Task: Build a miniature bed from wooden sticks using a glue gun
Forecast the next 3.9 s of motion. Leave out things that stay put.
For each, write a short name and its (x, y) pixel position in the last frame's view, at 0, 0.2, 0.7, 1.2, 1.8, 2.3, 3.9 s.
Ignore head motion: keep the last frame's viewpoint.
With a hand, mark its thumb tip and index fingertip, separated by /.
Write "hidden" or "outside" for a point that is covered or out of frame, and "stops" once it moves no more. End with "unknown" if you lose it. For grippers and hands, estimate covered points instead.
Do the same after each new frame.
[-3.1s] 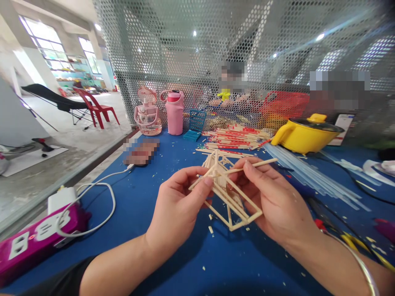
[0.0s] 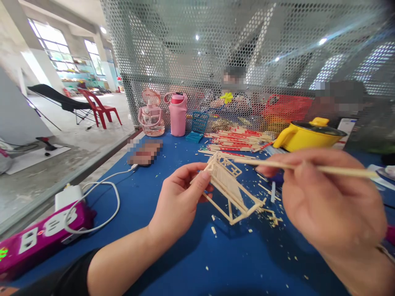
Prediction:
miniature wooden bed frame: (229, 187) (229, 189) (227, 190) (227, 190) (228, 192) (225, 181) (239, 174)
long wooden stick: (295, 167) (261, 160) (252, 169) (249, 169) (245, 169) (279, 152) hidden
left hand: (213, 171)/(212, 168) (216, 173)/(214, 171) (217, 175)/(214, 173) (216, 174)/(213, 173) (218, 178)/(214, 175) (206, 167)/(207, 163) (224, 190)/(220, 191)
right hand: (296, 165)/(285, 163) (265, 150)/(260, 154) (251, 160)/(248, 165) (248, 161)/(244, 166) (245, 162)/(241, 166) (292, 142)/(279, 147) unknown

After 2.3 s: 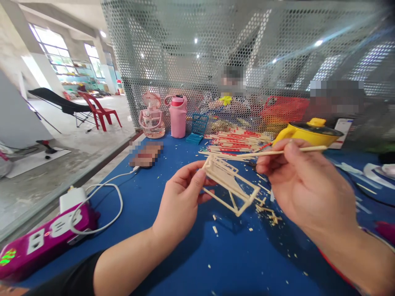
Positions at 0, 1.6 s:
miniature wooden bed frame: (226, 181) (239, 174)
left hand: (207, 167)/(209, 163) (225, 189)/(221, 190)

